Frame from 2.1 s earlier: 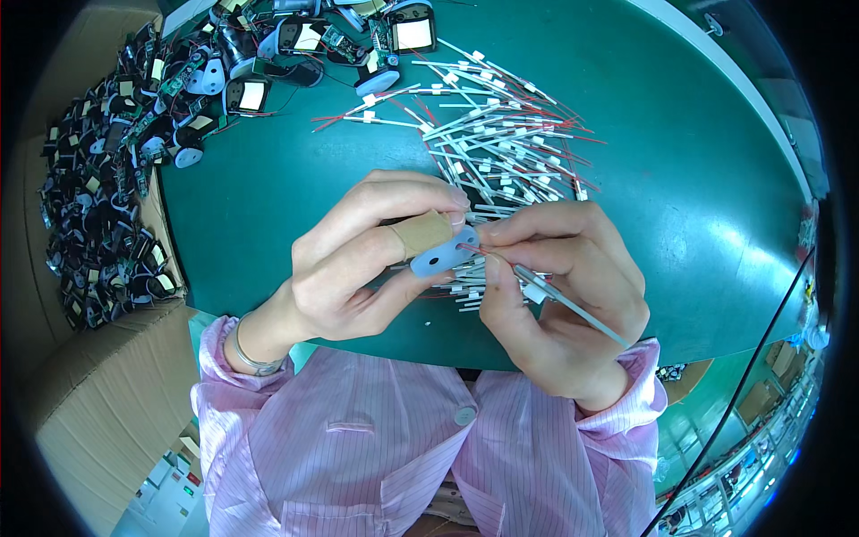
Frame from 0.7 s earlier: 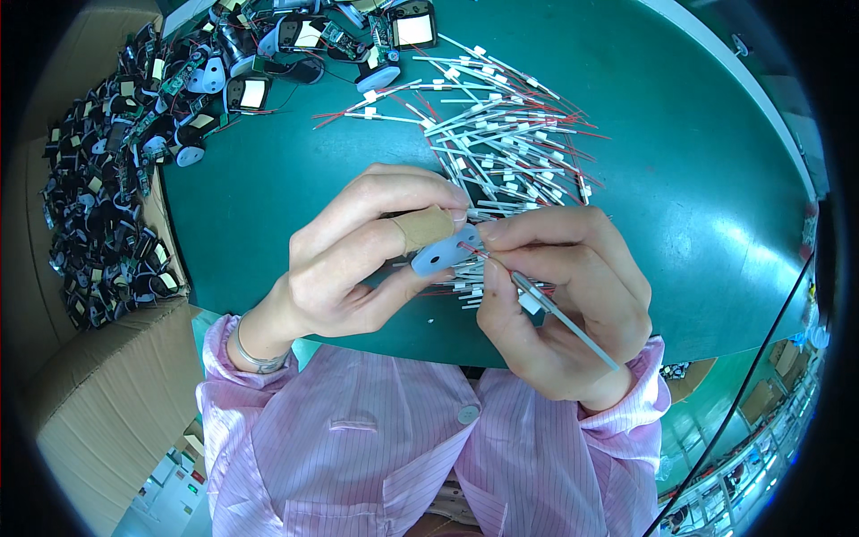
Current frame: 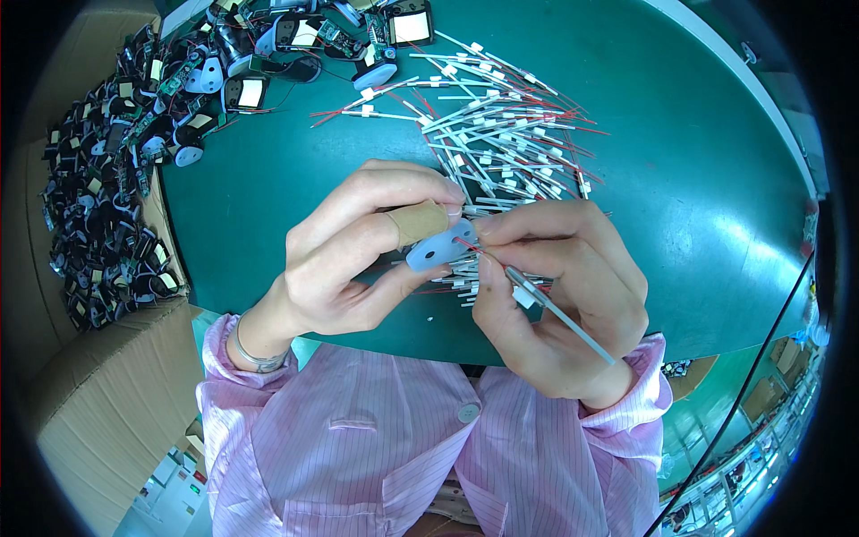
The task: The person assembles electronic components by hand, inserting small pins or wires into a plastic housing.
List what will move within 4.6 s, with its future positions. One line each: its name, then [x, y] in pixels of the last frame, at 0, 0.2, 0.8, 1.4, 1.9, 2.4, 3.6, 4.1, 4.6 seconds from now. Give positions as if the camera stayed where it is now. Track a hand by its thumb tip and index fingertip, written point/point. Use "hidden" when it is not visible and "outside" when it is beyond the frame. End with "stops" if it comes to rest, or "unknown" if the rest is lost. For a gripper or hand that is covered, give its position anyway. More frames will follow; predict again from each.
black housing with pale blue cap: [440, 247] [440, 247] [438, 245] [438, 246] [438, 245] [436, 240] [425, 222] [422, 238] [421, 231]
white cable with red wire ends: [530, 289] [539, 290] [534, 277] [527, 282] [520, 288] [513, 288] [488, 283] [384, 275] [384, 265]
right hand: [482, 265]/[501, 249] [487, 263]/[503, 249] [484, 261]/[497, 248] [488, 265]/[498, 255] [482, 266]/[496, 260] [482, 260]/[494, 251] [479, 261]/[486, 228] [490, 253]/[495, 231] [493, 247]/[489, 241]

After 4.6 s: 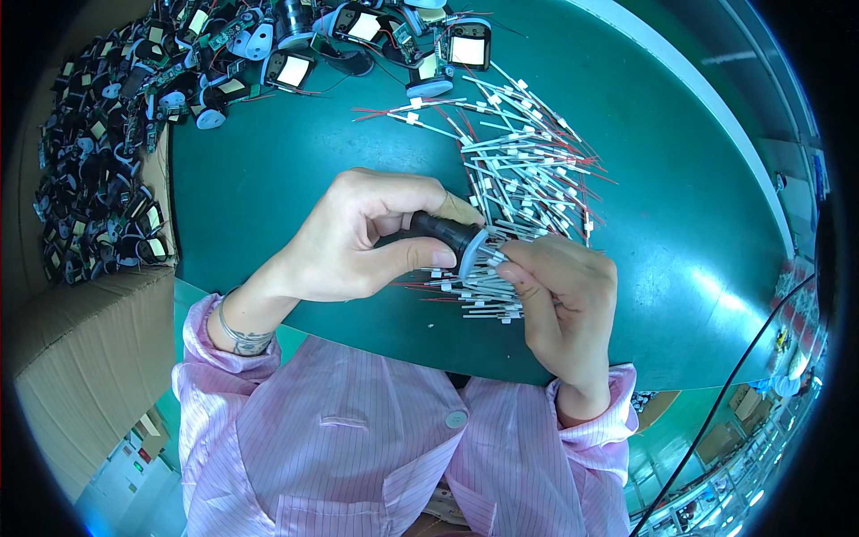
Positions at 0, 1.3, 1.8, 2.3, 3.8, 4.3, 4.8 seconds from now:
black housing with pale blue cap: [443, 239] outside stops
black housing with pale blue cap: [289, 70] [291, 71] [256, 48] [395, 118] [402, 176] [418, 192] [434, 195]
white cable with red wire ends: [501, 258] hidden hidden hidden [666, 6] stops
white cable with red wire ends: [412, 119] [412, 119] [388, 119] [507, 242] [532, 249] [551, 261] [604, 259]
left hand: [444, 267]/[471, 220] [276, 65]/[252, 63] [240, 39]/[247, 6] [397, 162]/[426, 148] [440, 226]/[443, 222] [461, 238]/[466, 236] [459, 208]/[486, 135]
right hand: [507, 264]/[506, 257] [608, 38]/[590, 46] [434, 129]/[428, 127] [518, 246]/[514, 242] [526, 278]/[535, 252] [493, 261]/[501, 244] [534, 252]/[545, 239]

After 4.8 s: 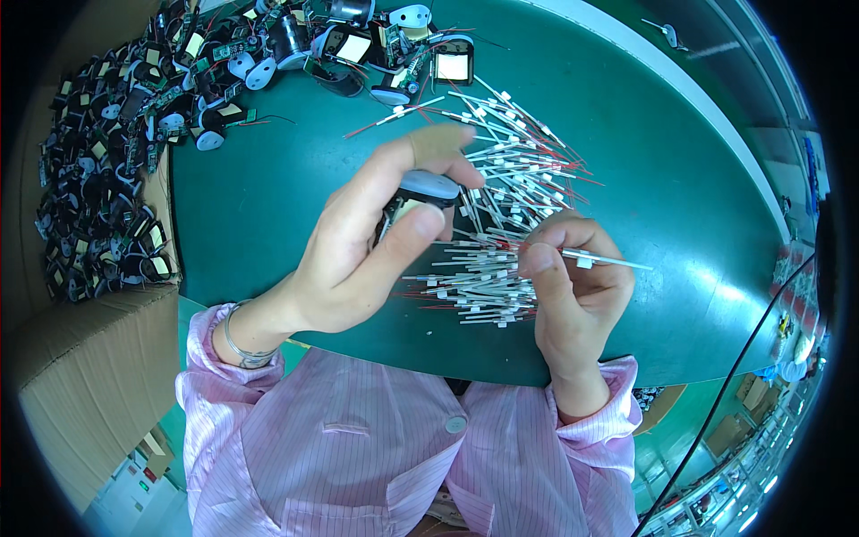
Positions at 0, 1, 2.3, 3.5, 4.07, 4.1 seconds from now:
black housing with pale blue cap: [420, 208] [440, 262] [435, 270] [455, 244] [451, 255] [460, 254]
white cable with red wire ends: [584, 258] [579, 285] [522, 299] [515, 251] [500, 256] [499, 255]
left hand: [442, 219]/[466, 150] [471, 298]/[490, 231] [473, 295]/[488, 238] [447, 270]/[468, 216] [456, 270]/[474, 230] [456, 267]/[475, 230]
right hand: [518, 256]/[528, 244] [517, 278]/[538, 267] [497, 277]/[515, 257] [514, 255]/[515, 244] [499, 284]/[496, 268] [501, 277]/[499, 263]

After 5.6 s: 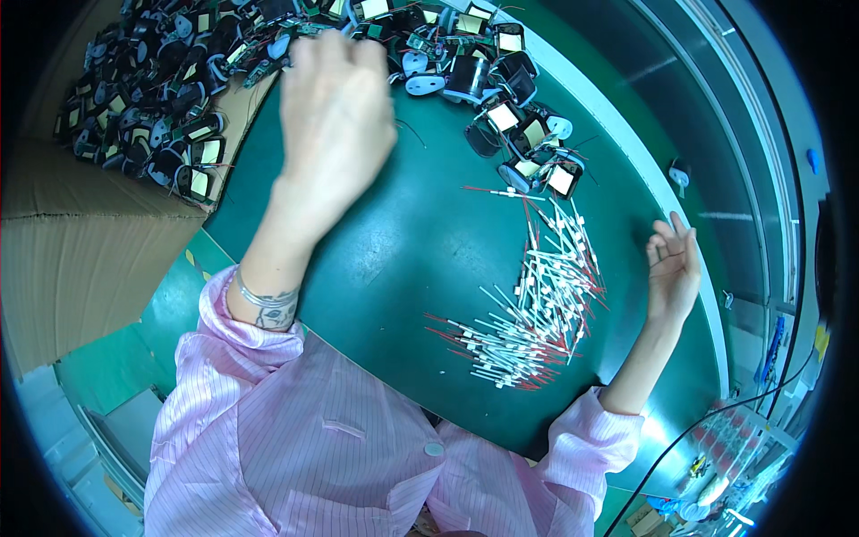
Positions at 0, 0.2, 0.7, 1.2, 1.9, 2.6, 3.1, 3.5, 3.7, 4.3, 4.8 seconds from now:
black housing with pale blue cap: hidden hidden [325, 31] [482, 203] [537, 282] [548, 284] [534, 295] [549, 316] [555, 321] [579, 327] [579, 329]
white cable with red wire ends: [511, 192] [511, 192] [490, 190] [554, 310] [544, 321] [598, 332] [595, 345] [614, 349] [610, 356] [602, 361] [591, 366]
left hand: [370, 93]/[372, 65] [338, 97]/[314, 78] [325, 51]/[301, 23] [442, 162]/[467, 142] [497, 311]/[514, 304] [510, 306]/[514, 297] [508, 311]/[525, 300] [506, 339]/[539, 299] [507, 343]/[539, 306] [505, 346]/[537, 313] [506, 353]/[533, 316]
right hand: [689, 229]/[670, 213] [606, 247]/[598, 240] [496, 216]/[501, 206] [547, 315]/[537, 301] [532, 326]/[522, 318] [560, 355]/[566, 314] [534, 334]/[544, 328] [549, 335]/[560, 332] [541, 343]/[555, 339] [532, 349]/[555, 344] [527, 353]/[552, 350]

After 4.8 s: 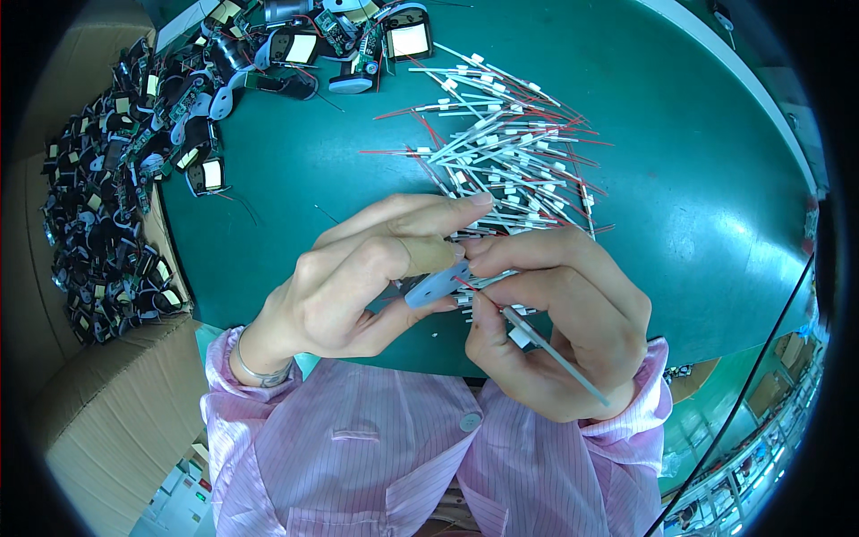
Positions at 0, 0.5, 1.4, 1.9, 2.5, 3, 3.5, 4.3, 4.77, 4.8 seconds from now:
black housing with pale blue cap: [432, 283] [406, 273] [392, 270] [398, 257] outside stops
black housing with pale blue cap: [205, 176] [205, 176] [205, 176] [205, 176] [216, 171] [248, 194] [348, 210] [395, 237] [371, 228] [373, 229]
white cable with red wire ends: [523, 329] [476, 303] [437, 284] [431, 265] [534, 4] outside stops
white cable with red wire ends: [423, 152] [423, 152] [423, 152] [423, 152] [423, 152] [389, 154] [488, 265] [440, 281] [485, 280] [487, 285]
left hand: [462, 307]/[447, 250] [448, 283]/[443, 231] [427, 282]/[436, 242] [431, 273]/[439, 218] [208, 171]/[191, 200] [223, 196]/[197, 170] [347, 218]/[377, 224] [410, 286]/[416, 292] [397, 281]/[403, 282] [400, 283]/[407, 282]
right hand: [480, 300]/[501, 289] [477, 306]/[479, 258] [496, 281]/[497, 272] [495, 262]/[497, 252] outside [423, 157]/[410, 141] [470, 278]/[489, 253] [466, 303]/[453, 282] [439, 316]/[450, 264] [440, 312]/[449, 267]

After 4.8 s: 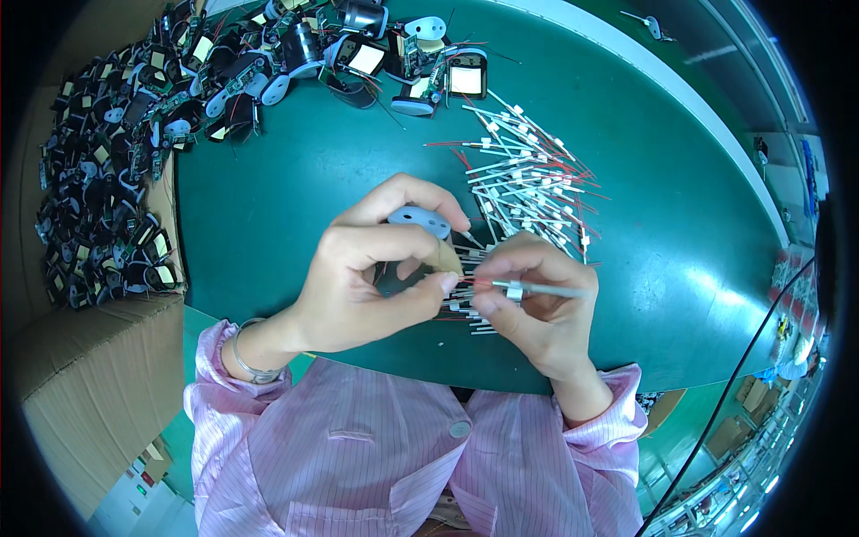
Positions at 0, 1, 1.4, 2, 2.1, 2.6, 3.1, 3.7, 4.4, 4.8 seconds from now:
black housing with pale blue cap: [412, 234] [455, 269] [458, 274] [459, 277] [459, 278] [461, 280] [462, 281] [460, 283] [459, 263] [448, 271]
white cable with red wire ends: [514, 287] [562, 286] [552, 309] [532, 314] [530, 316] [533, 313] [534, 308] [529, 313] [527, 296] [504, 272]
left hand: [439, 281]/[447, 280] [474, 286]/[484, 234] [480, 287]/[483, 251] [475, 286]/[487, 253] [475, 286]/[487, 253] [475, 289]/[487, 252] [472, 282]/[482, 253] [470, 287]/[485, 254] [467, 281]/[488, 226] [460, 309]/[476, 237]
right hand: [470, 309]/[483, 270] [513, 282]/[522, 271] [501, 295]/[521, 278] [493, 293]/[509, 278] [494, 294]/[509, 278] [494, 294]/[513, 281] [496, 294]/[513, 279] [498, 292]/[515, 277] [499, 296]/[505, 266] [503, 280]/[505, 267]

